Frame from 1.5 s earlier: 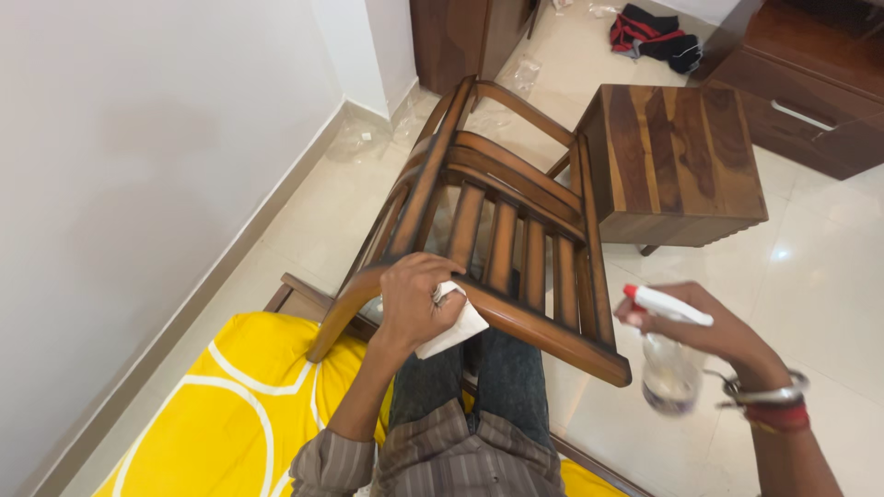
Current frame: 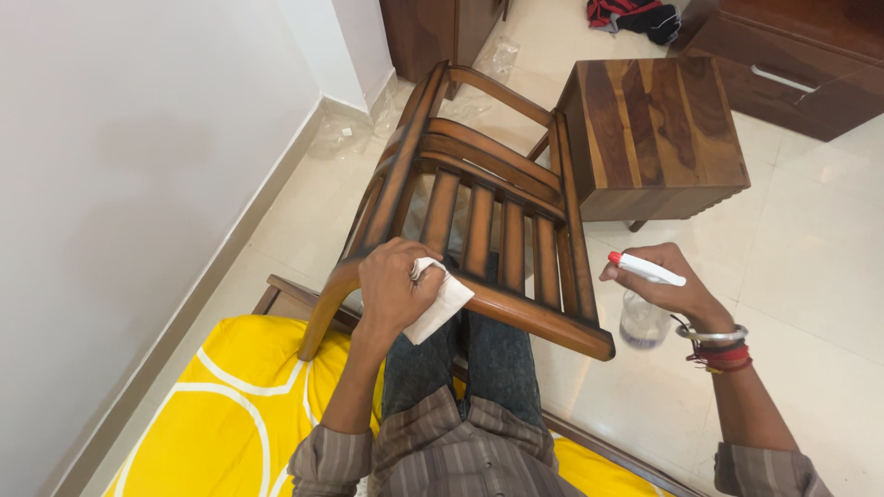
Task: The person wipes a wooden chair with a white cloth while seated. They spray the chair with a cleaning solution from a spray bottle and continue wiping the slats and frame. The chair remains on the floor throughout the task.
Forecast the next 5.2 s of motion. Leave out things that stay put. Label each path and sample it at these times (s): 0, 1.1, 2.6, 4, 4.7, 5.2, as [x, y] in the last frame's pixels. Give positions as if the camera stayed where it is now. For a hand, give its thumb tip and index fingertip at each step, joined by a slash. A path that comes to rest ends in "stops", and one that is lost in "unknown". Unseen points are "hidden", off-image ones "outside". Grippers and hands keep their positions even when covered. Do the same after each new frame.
wooden slatted chair: [470, 214] [444, 195] stops
white cloth: [438, 302] [478, 228] [480, 169] [425, 236] [421, 227] [415, 231]
clear spray bottle with red and white trigger: [645, 305] [648, 139] [605, 113] stops
left hand: [433, 265]/[436, 262] [458, 222]/[459, 188] [442, 227]/[422, 184] [392, 243]/[379, 194] [379, 233]/[364, 184] [370, 242]/[353, 198]
right hand: [615, 275]/[612, 279] [685, 97]/[682, 97] [493, 172]/[502, 169] [463, 277]/[401, 241] [446, 249]/[399, 225] [450, 261]/[397, 233]

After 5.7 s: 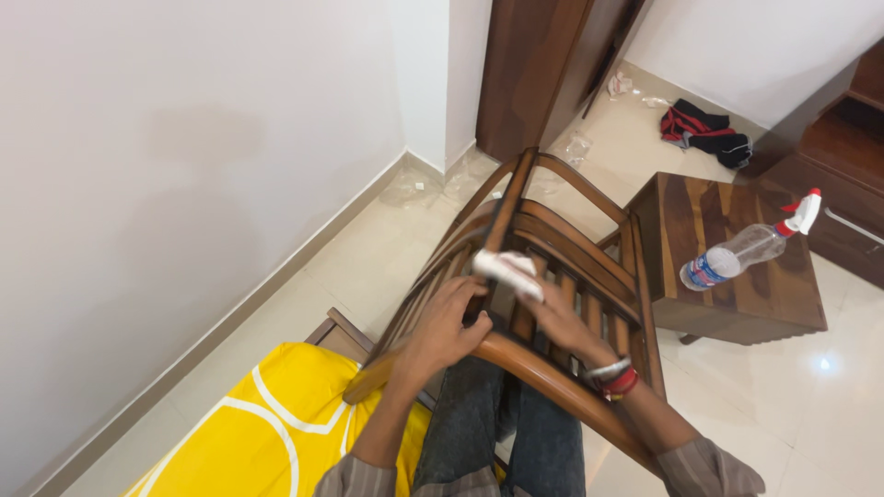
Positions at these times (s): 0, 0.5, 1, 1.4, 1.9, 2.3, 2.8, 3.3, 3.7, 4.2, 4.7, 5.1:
white cloth: [508, 273] [499, 250] [498, 233] [485, 298] [493, 248] [493, 250] [473, 281] [483, 292] [510, 229] [540, 295] [531, 252] [530, 326]
left hand: [486, 316]/[480, 290] [478, 317]/[472, 311] [463, 303]/[469, 282] [454, 286]/[443, 241] [473, 294]/[465, 253] [473, 297]/[464, 254] [432, 289]/[436, 245] [448, 292]/[453, 252] [491, 321]/[483, 282] [503, 319]/[503, 284] [504, 309]/[511, 278] [503, 312]/[510, 277]
right hand: [519, 294]/[504, 269] [510, 271]/[481, 250] [508, 252]/[483, 233] [495, 318]/[459, 316] [497, 269]/[471, 253] [511, 267]/[479, 256] [485, 297]/[456, 291] [497, 312]/[460, 302] [524, 243]/[506, 221] [558, 324]/[532, 286] [538, 276]/[523, 245] [553, 360]/[525, 315]

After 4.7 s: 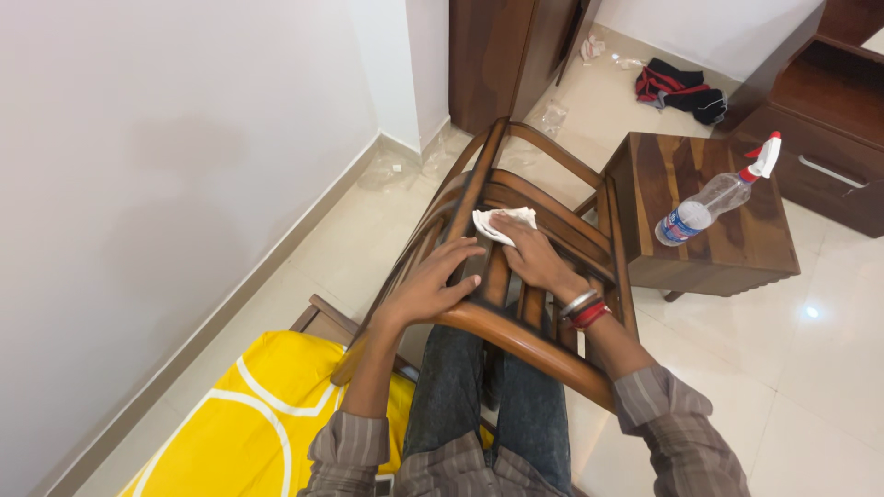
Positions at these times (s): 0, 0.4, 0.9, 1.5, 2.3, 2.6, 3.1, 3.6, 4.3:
wooden slatted chair: [508, 250] [508, 250] [508, 250] [508, 250] [508, 250] [504, 253] [507, 255] [504, 234] [480, 195]
white cloth: [503, 224] [504, 296] [506, 274] [541, 287] [541, 270] [531, 251] [551, 261] [576, 300] [563, 247]
left hand: [476, 281]/[481, 250] [474, 284]/[480, 249] [475, 272]/[478, 244] [482, 283]/[482, 253] [488, 296]/[489, 264] [517, 319]/[508, 283] [509, 306]/[491, 308] [464, 238]/[452, 251] [439, 200]/[426, 212]
right hand: [511, 247]/[494, 217] [527, 327]/[499, 286] [528, 302]/[483, 272] [571, 322]/[532, 284] [553, 300]/[535, 264] [542, 275]/[529, 250] [559, 279]/[546, 255] [562, 316]/[572, 294] [544, 269]/[568, 249]

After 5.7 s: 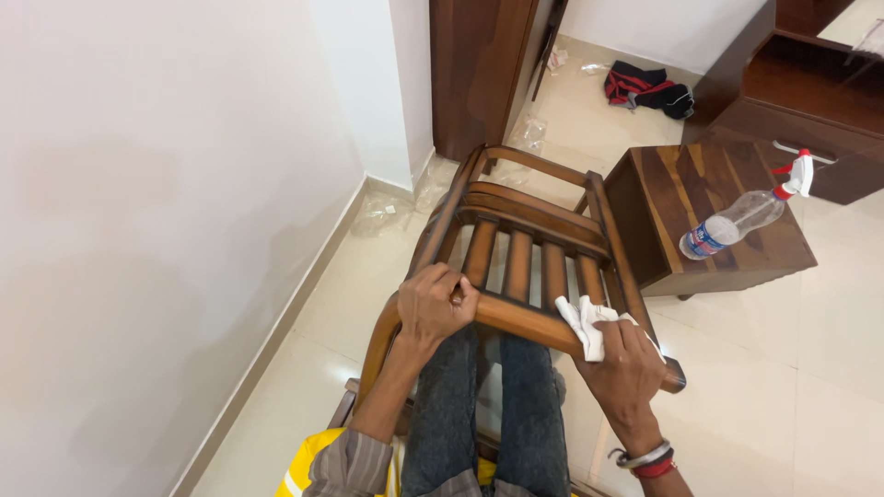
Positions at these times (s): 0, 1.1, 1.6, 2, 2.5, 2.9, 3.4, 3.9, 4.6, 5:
wooden slatted chair: [518, 257] [504, 245] [509, 212] [512, 195] [499, 224] [494, 234] [477, 264] [472, 271] stops
white cloth: [593, 323] [571, 297] [572, 249] [565, 239] [550, 282] [542, 295] [520, 352] [498, 370] [484, 384] [493, 297]
left hand: [463, 280]/[459, 287] [441, 258]/[439, 263] [450, 208]/[445, 212] [453, 197]/[448, 201] [434, 230]/[432, 233] [417, 241]/[421, 240] [394, 305]/[399, 301] [380, 325]/[382, 321] [389, 340]/[378, 338] [429, 325]/[413, 290]
right hand: [576, 342]/[597, 330] [558, 312]/[576, 298] [555, 265]/[581, 251] [556, 257]/[576, 240] [531, 292]/[555, 277] [525, 300]/[546, 295] [509, 353]/[523, 354] [487, 382]/[500, 373] [480, 403]/[490, 384] [502, 314]/[503, 297]

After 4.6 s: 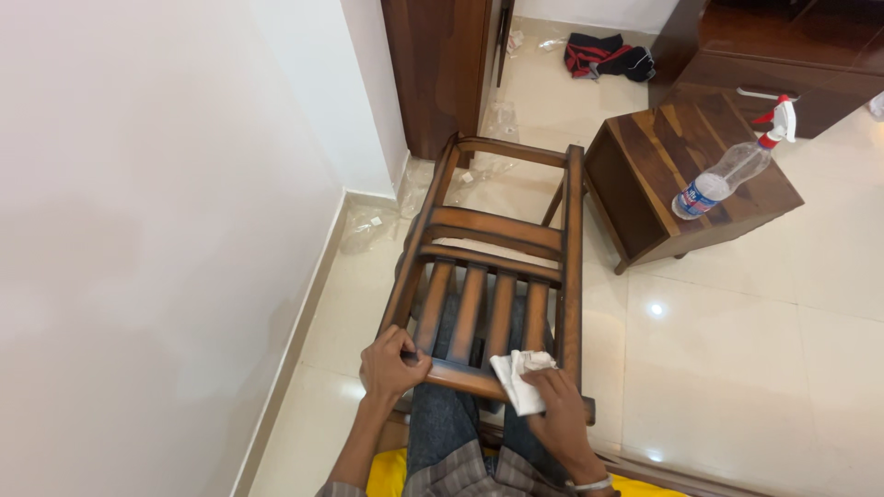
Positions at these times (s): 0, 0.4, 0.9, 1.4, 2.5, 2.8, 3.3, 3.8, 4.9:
white cloth: [522, 377] [513, 289] [504, 310] [504, 294] [510, 353] [508, 292] [504, 322] [505, 323] [504, 365]
left hand: [419, 352]/[408, 352] [454, 328]/[432, 297] [465, 336]/[429, 295] [459, 341]/[429, 299] [469, 333]/[451, 301] [465, 336]/[459, 305] stops
right hand: [522, 396]/[529, 375] [524, 304]/[522, 287] [517, 337]/[497, 307] [502, 313]/[495, 284] [507, 390]/[490, 348] [507, 312]/[492, 282] [504, 352]/[487, 314] [505, 349]/[489, 316] [512, 397]/[490, 370]

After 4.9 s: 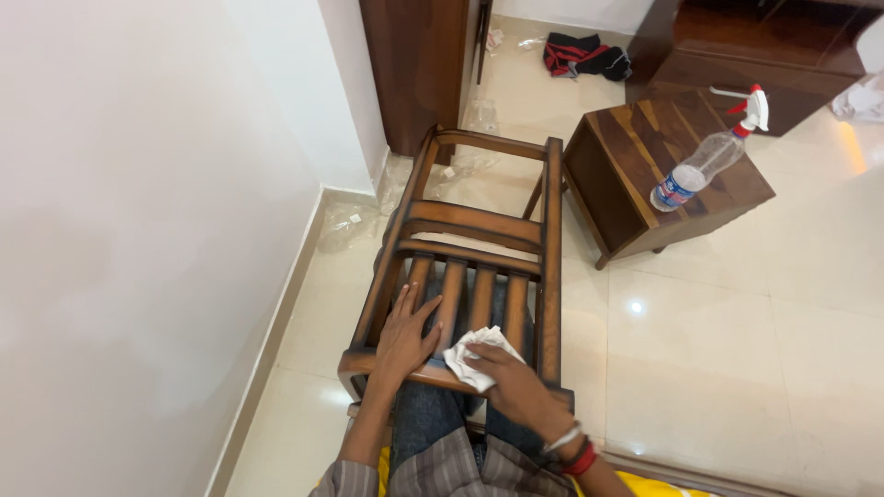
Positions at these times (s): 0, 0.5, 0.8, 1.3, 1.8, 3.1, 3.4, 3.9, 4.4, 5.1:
white cloth: [479, 356] [479, 351] [523, 375] [511, 313] [511, 299] [529, 302] [530, 338] [533, 285] [539, 247] [546, 263]
left hand: [440, 324]/[436, 296] [448, 330]/[452, 301] [473, 349]/[479, 319] [471, 335]/[470, 298] [467, 329]/[473, 299] [472, 333]/[477, 309] stops
right hand: [488, 388]/[466, 361] [488, 378]/[458, 354] [533, 409]/[506, 368] [508, 341]/[497, 302] [513, 323]/[498, 291] [516, 314]/[532, 280] [541, 365]/[535, 320] [525, 301]/[553, 265] [535, 259]/[542, 235] [561, 284]/[557, 271]

